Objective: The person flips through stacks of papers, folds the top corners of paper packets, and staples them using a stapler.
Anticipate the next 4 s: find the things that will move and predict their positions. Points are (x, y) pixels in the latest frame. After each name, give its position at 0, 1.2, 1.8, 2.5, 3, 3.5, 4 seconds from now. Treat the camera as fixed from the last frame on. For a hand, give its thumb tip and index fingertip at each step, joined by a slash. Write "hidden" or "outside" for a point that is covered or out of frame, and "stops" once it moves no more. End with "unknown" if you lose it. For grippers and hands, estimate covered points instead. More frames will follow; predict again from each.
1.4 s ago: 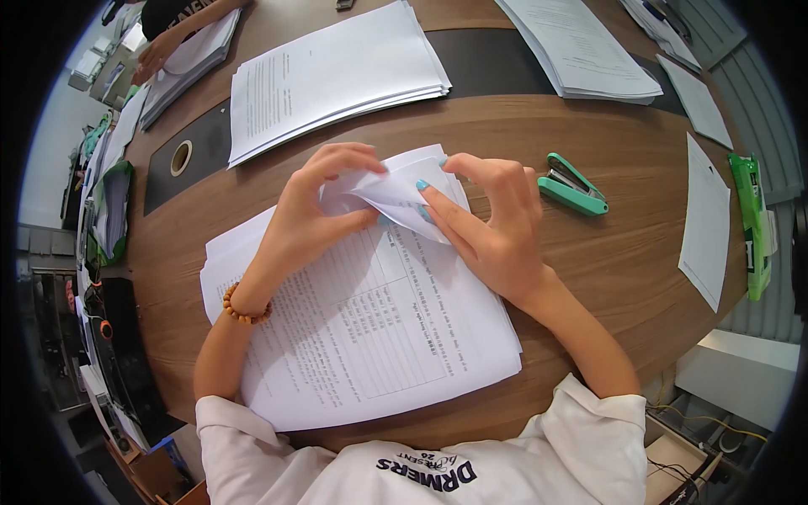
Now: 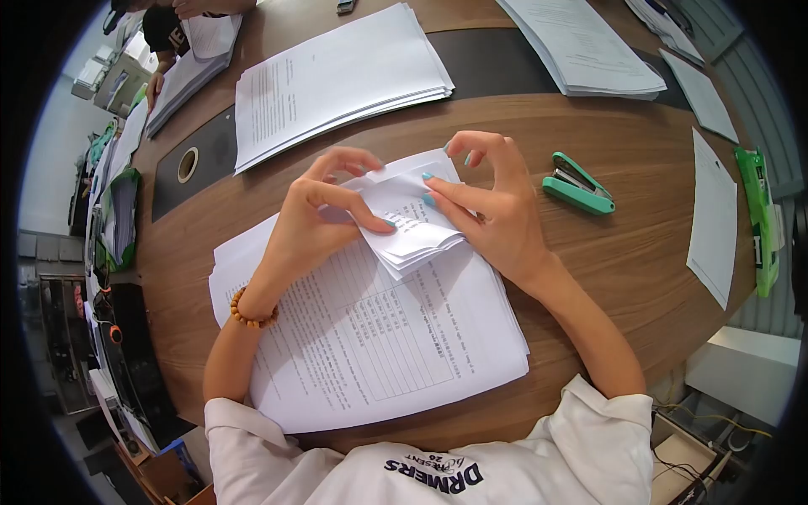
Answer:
green stapler: (578, 188) (578, 188) (578, 188) (578, 188) (578, 188) (578, 188) (565, 177)
left hand: (375, 231)/(391, 222) (379, 242)/(389, 232) (376, 239)/(385, 232) (353, 231)/(340, 228) (385, 187)/(403, 161) (395, 187)/(412, 152) (394, 187)/(411, 159)
right hand: (438, 200)/(436, 188) (443, 201)/(447, 183) (440, 205)/(450, 200) (441, 279)/(443, 271) (437, 191)/(431, 175) (446, 192)/(444, 160) (544, 176)/(558, 134)

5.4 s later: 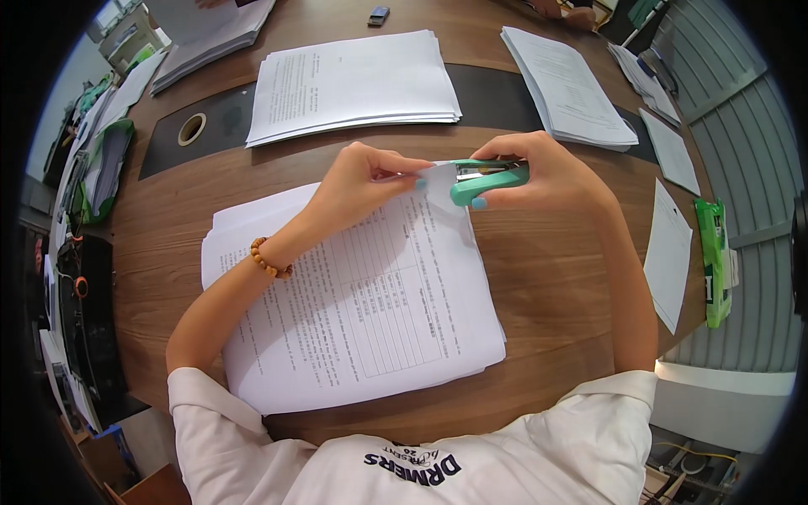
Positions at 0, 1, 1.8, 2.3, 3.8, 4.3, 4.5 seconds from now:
green stapler: (489, 181) (498, 198) (498, 243) (500, 263) (466, 262) (516, 231) (519, 238)
printed paper packet: (369, 297) (370, 295) (388, 290) (398, 305) (388, 303) stops
left hand: (413, 185)/(429, 164) (419, 185)/(431, 166) (423, 160)/(442, 134) (462, 205)/(490, 194) (436, 189)/(459, 168) (432, 189)/(460, 146) (443, 183)/(473, 135)
right hand: (482, 202)/(479, 170) (516, 167)/(485, 178) (509, 247)/(485, 221) (499, 292)/(504, 250) (461, 277)/(474, 237) (506, 234)/(527, 212) (505, 221)/(498, 192)

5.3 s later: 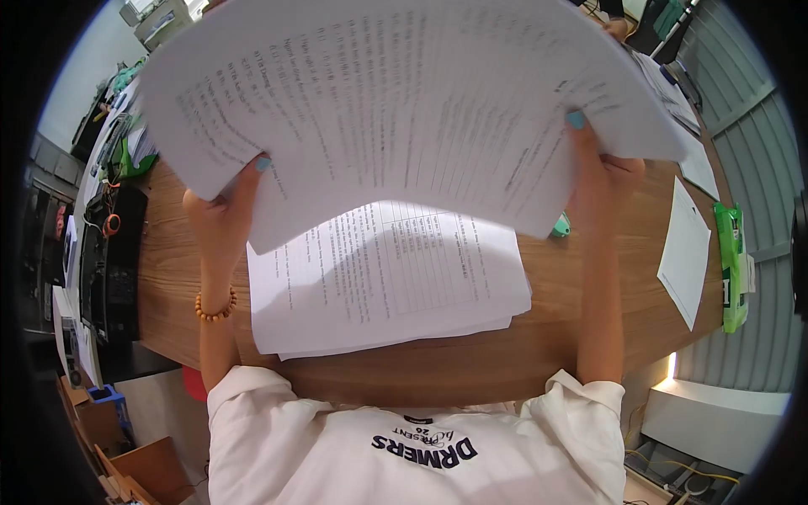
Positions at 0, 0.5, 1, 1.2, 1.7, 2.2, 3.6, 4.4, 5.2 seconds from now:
printed paper packet: (404, 107) (403, 65) (389, 98) (394, 96) (394, 121) (398, 216) (396, 233) (383, 241) (390, 244)
left hand: (256, 167)/(255, 155) (270, 188)/(268, 181) (237, 211)/(225, 172) (256, 181)/(249, 159) (238, 204)/(232, 177) (384, 113)/(395, 62) (453, 131)/(467, 112) (456, 141)/(470, 115) (454, 141)/(467, 116)
right hand: (566, 115)/(570, 104) (500, 146)/(511, 128) (492, 175)/(498, 146) (490, 154)/(493, 134) (506, 154)/(503, 140) (476, 220)/(472, 218) (483, 148)/(486, 113) (485, 150)/(481, 124) (478, 156)/(483, 109)

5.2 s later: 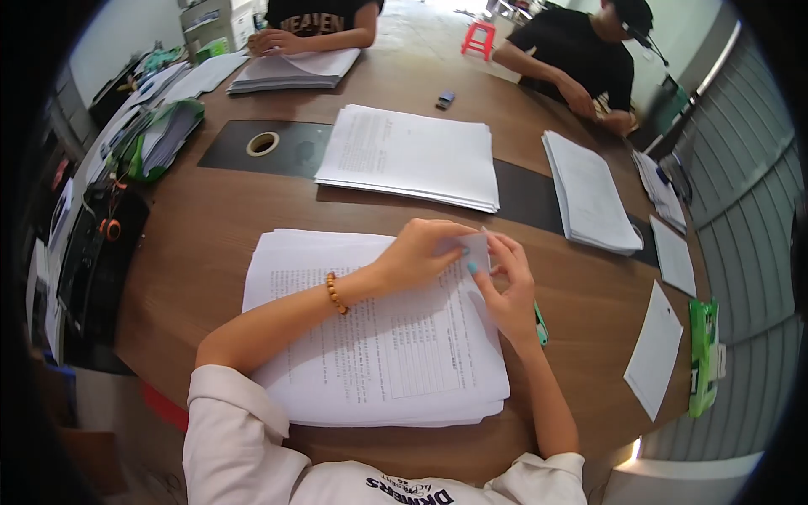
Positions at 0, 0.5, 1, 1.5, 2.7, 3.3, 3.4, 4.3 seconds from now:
green stapler: (540, 324) (540, 324) (540, 324) (540, 324) (553, 286) (510, 255) (507, 254) (500, 251)
left hand: (460, 254)/(476, 232) (461, 253)/(481, 226) (453, 255)/(479, 226) (457, 254)/(477, 234) (455, 248)/(459, 240) (455, 250)/(464, 240) (459, 250)/(464, 240) (463, 257)/(473, 236)
right hand: (478, 270)/(492, 227) (483, 265)/(507, 225) (483, 267)/(481, 245) (483, 255)/(478, 246) (544, 294)/(549, 280) (502, 275)/(511, 247) (493, 270)/(511, 251) (483, 269)/(510, 255)

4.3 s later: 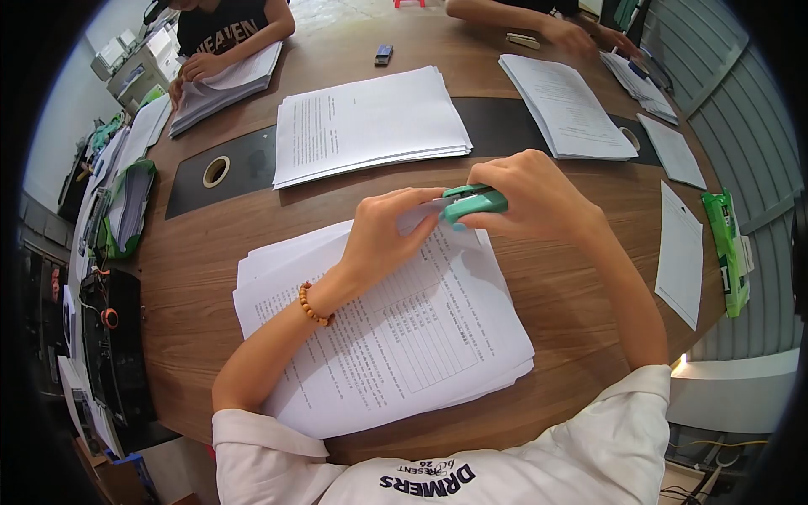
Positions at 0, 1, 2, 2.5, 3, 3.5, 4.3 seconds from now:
green stapler: (473, 202) (543, 188) (566, 218) stops
printed paper packet: (391, 328) (384, 316) (351, 92) (364, 119) (363, 119) (371, 125) (371, 125)
left hand: (439, 218)/(444, 191) (403, 218)/(407, 201) (227, 182)/(235, 171) (284, 198)/(274, 172) (285, 198)/(279, 176) (409, 227)/(410, 201) (431, 249)/(437, 205)
right hand: (466, 224)/(492, 199) (532, 206)/(547, 183) (407, 66)/(359, 62) (390, 142)/(367, 135) (392, 145)/(374, 136) (503, 214)/(497, 204) (473, 292)/(481, 242)

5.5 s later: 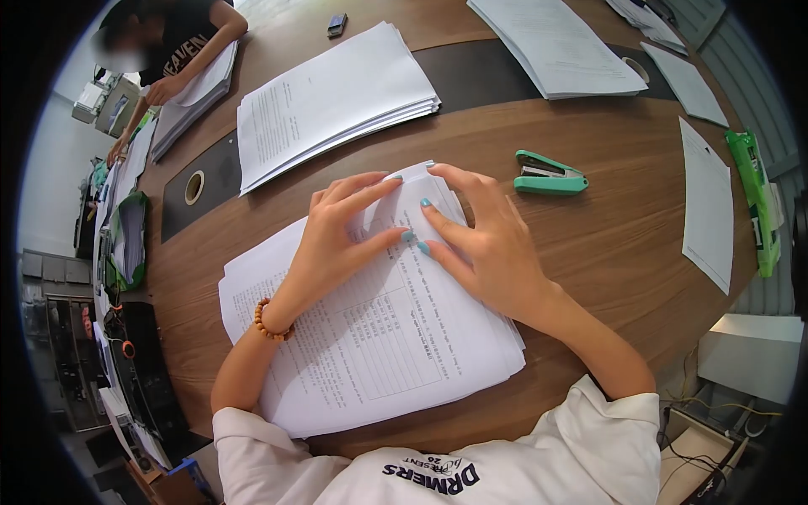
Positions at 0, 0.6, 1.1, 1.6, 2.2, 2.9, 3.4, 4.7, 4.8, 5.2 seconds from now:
printed paper packet: (376, 316) (377, 320) (378, 318) (380, 323) (378, 316) (375, 297) (374, 308) (379, 315) stops
left hand: (402, 238)/(396, 185) (398, 241)/(382, 196) (380, 244)/(373, 240) (379, 242)/(372, 244) (379, 243)/(372, 244) (368, 243)/(373, 240) (373, 243)/(390, 236) (351, 248)/(344, 239) (350, 245)/(343, 238) (377, 238)/(375, 221)
right hand: (436, 247)/(435, 215) (434, 241)/(428, 233) (443, 208)/(438, 179) (430, 217)/(431, 208) (427, 214)/(424, 184) (437, 200)/(426, 178) (428, 216)/(414, 182) (426, 219)/(411, 199) (426, 219)/(411, 202) (424, 225)/(407, 224)

